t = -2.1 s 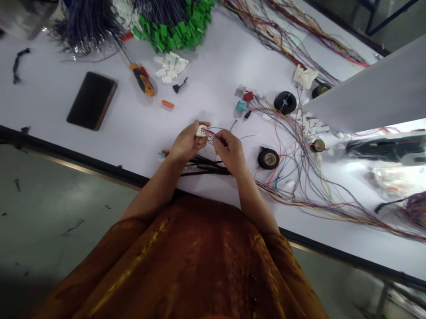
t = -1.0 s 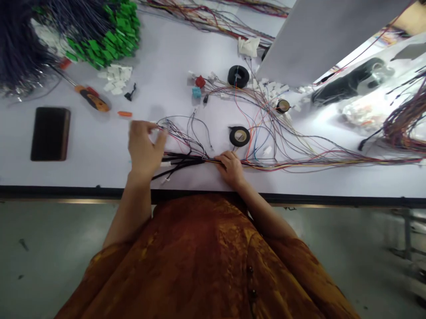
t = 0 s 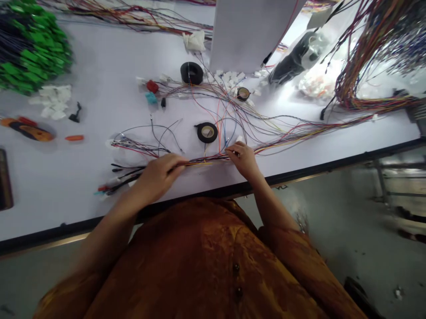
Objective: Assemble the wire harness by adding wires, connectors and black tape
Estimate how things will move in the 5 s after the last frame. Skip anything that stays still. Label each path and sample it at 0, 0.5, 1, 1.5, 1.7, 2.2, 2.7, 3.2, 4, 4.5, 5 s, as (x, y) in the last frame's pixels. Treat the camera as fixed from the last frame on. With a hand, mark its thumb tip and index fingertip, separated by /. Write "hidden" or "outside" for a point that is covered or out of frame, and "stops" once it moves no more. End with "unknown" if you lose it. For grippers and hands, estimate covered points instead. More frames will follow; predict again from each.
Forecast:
left hand: (184, 167)/(189, 165) (223, 149)/(225, 144) (223, 147)/(223, 142) (168, 90)/(168, 84) (161, 90)/(161, 86) (220, 143)/(218, 139) (220, 148)/(225, 140) (223, 143)/(224, 141) (231, 146)/(232, 140) (236, 145)/(234, 141) (234, 143)/(232, 143)
right hand: (227, 150)/(224, 153) (225, 153)/(224, 153) (225, 153)/(225, 153) (225, 158)/(227, 156) (225, 157)/(227, 156) (227, 155)/(227, 155) (232, 150)/(231, 150) (234, 151)/(235, 151) (236, 155)/(236, 152) (233, 154)/(237, 156) (233, 154)/(235, 156)

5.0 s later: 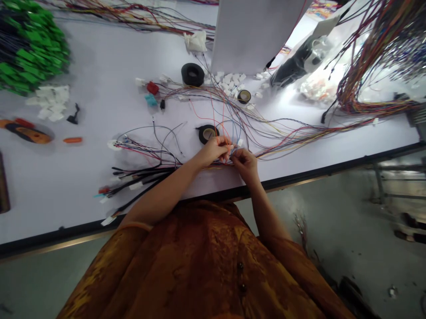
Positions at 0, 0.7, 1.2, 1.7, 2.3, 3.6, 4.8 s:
multicolored wire harness: (213, 163) (210, 165) (207, 165) (206, 165) (197, 171) (189, 167) (186, 166)
left hand: (235, 147)/(232, 147) (169, 87)/(172, 81) (127, 73)/(126, 66) (100, 82)/(102, 81) (72, 130)/(96, 130) (94, 138)/(105, 135) (104, 147)/(110, 141)
right hand: (233, 158)/(235, 160) (233, 157)/(238, 162) (232, 154)/(238, 160) (230, 153)/(234, 158) (107, 142)/(106, 143) (121, 147)/(129, 153) (119, 149)/(128, 154)

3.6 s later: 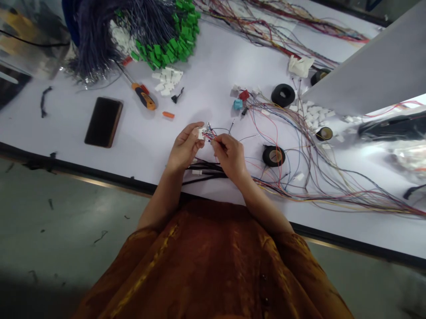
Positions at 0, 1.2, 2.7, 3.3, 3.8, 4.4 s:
left hand: (199, 126)/(203, 125) (202, 136)/(204, 131) (197, 133)/(201, 129) (199, 135)/(203, 130) (200, 133)/(203, 132) (190, 127)/(196, 126)
right hand: (212, 141)/(214, 147) (208, 141)/(211, 147) (215, 148)/(216, 154) (211, 144)/(211, 150) (207, 146)/(208, 152) (209, 155)/(208, 153)

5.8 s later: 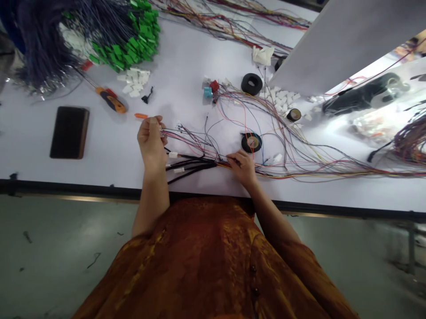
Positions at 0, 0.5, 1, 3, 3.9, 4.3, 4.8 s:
white wired connector: (158, 130) (156, 131) (161, 130) (151, 132) (157, 136) (162, 133) (173, 133)
light blue wired connector: (208, 92) (208, 92) (208, 92) (208, 92) (208, 92) (194, 100) (195, 106)
left hand: (151, 115)/(160, 120) (160, 117)/(161, 124) (153, 116)/(165, 124) (160, 119)/(158, 130) (162, 125)/(164, 127) (166, 126)/(167, 125) (174, 129)/(170, 126)
right hand: (229, 158)/(225, 158) (224, 161)/(224, 163) (210, 156)/(210, 156) (170, 142)/(169, 141) (227, 101)/(223, 101) (197, 108)/(198, 108) (284, 117)/(279, 118)

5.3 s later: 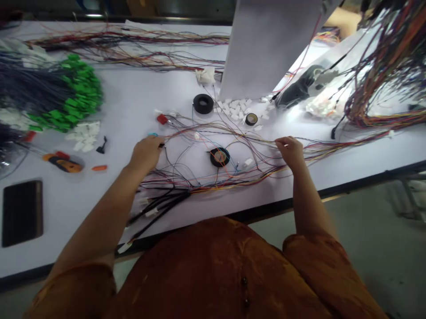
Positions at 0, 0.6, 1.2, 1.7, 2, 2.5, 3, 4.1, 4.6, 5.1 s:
light blue wired connector: (153, 136) (167, 126) (164, 126) (160, 123) (163, 129) stops
black connector with wires: (222, 77) (222, 77) (222, 77) (222, 77) (222, 77) (222, 77) (222, 77) (177, 39) (164, 117) (174, 117)
left hand: (161, 147)/(165, 144) (183, 138)/(185, 136) (180, 138)/(185, 137) (175, 136)/(182, 137) (177, 135)/(182, 129) (181, 128)/(184, 113) (178, 119)/(180, 117) (176, 124)/(176, 116) (183, 108)/(190, 117) (197, 110)/(199, 116)
right hand: (277, 144)/(273, 144) (261, 143)/(259, 143) (232, 116)/(229, 116) (215, 121)/(217, 118) (202, 110)/(205, 114) (205, 104)/(204, 103) (235, 98)/(234, 98) (204, 45)/(200, 61) (207, 123)/(200, 120) (263, 143)/(261, 145)

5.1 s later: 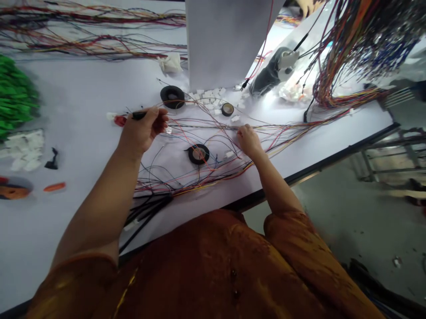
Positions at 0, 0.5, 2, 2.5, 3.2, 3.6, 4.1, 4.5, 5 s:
multicolored wire harness: (202, 183) (203, 182) (203, 183) (201, 183) (202, 184) (202, 184) (202, 183) (201, 186) (187, 193)
black connector with wires: (138, 115) (103, 108) (113, 115) (114, 115) hidden hidden hidden hidden hidden
left hand: (161, 106)/(166, 112) (126, 93)/(136, 100) (128, 106)/(137, 108) (133, 109)/(137, 110) (145, 116)/(149, 114) (163, 125)/(169, 122) (167, 127)/(166, 114) (166, 121)/(162, 113) (162, 210)/(163, 190)
right hand: (242, 133)/(239, 135) (244, 130)/(242, 131) (218, 126)/(215, 125) (226, 104)/(222, 106) (263, 117)/(259, 115) (217, 102)/(222, 102) (247, 80)/(244, 91) (269, 86)/(269, 97) (184, 194)/(175, 200)

